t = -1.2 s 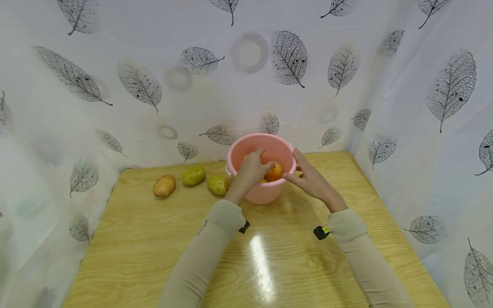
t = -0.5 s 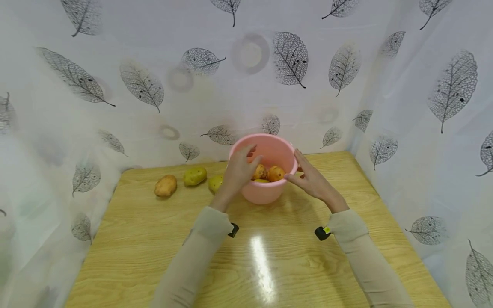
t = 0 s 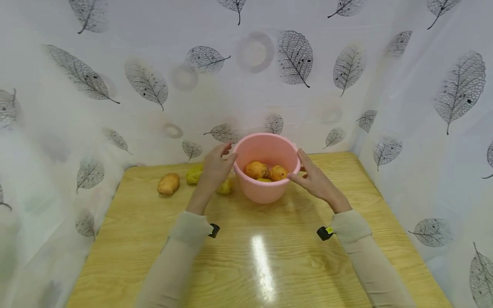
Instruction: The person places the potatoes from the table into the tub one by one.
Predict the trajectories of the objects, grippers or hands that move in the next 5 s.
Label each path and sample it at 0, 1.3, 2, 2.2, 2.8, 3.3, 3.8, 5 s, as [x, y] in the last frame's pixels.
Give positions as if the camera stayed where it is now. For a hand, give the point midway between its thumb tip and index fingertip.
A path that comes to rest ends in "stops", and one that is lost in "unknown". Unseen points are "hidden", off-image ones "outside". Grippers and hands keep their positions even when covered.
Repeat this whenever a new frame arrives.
orange-brown potato: [169, 184] [169, 184] [169, 184] [169, 184] [169, 183] [168, 183] [169, 183] [163, 176]
left hand: [234, 147] [157, 158] [156, 171] [157, 175] [160, 180] [162, 183] [164, 185] [159, 177]

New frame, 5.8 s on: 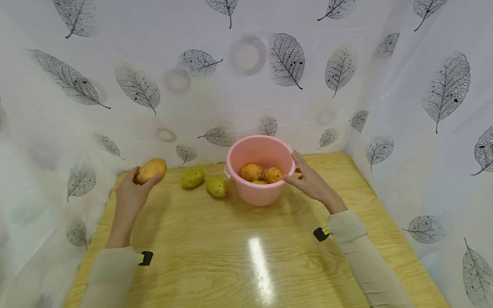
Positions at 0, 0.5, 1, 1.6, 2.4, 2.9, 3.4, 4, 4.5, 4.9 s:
orange-brown potato: [151, 171] [142, 163] [136, 159] [145, 159] [174, 153] [200, 151] [224, 154] [242, 159] [251, 161] [262, 180]
left hand: [146, 171] [136, 161] [130, 158] [139, 158] [170, 152] [197, 150] [222, 153] [241, 157] [252, 160] [255, 161]

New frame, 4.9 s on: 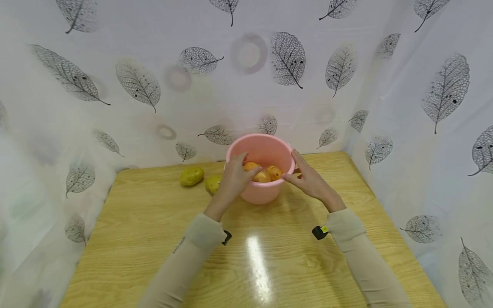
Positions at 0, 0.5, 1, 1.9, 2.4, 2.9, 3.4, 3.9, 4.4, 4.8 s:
left hand: [255, 160] [251, 159] [234, 156] [214, 173] [211, 185] [214, 189] [214, 185] stops

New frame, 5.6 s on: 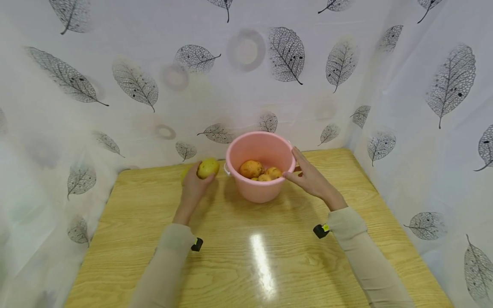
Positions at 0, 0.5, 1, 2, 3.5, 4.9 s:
yellow-green potato: [208, 169] [203, 158] [204, 150] [229, 147] [244, 170] [244, 170]
left hand: [206, 168] [201, 157] [202, 149] [229, 146] [240, 153] [182, 157]

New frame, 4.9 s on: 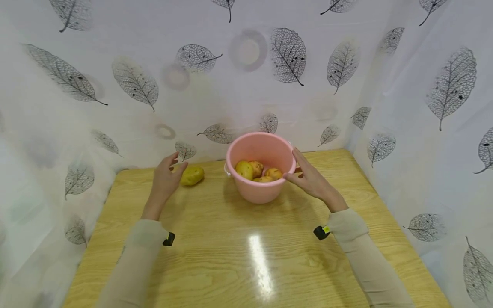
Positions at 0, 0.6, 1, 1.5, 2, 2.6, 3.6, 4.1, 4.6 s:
left hand: [182, 158] [181, 165] [183, 170] [185, 173] [186, 177] [187, 177] [190, 177] [191, 176] [188, 171]

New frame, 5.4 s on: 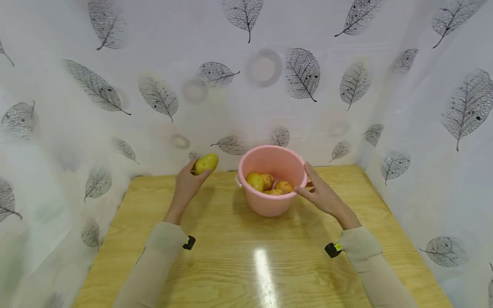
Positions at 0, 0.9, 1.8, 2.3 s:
yellow-green potato: [206, 164] [233, 154] [266, 158] [273, 160]
left hand: [204, 164] [233, 156] [270, 156] [274, 161]

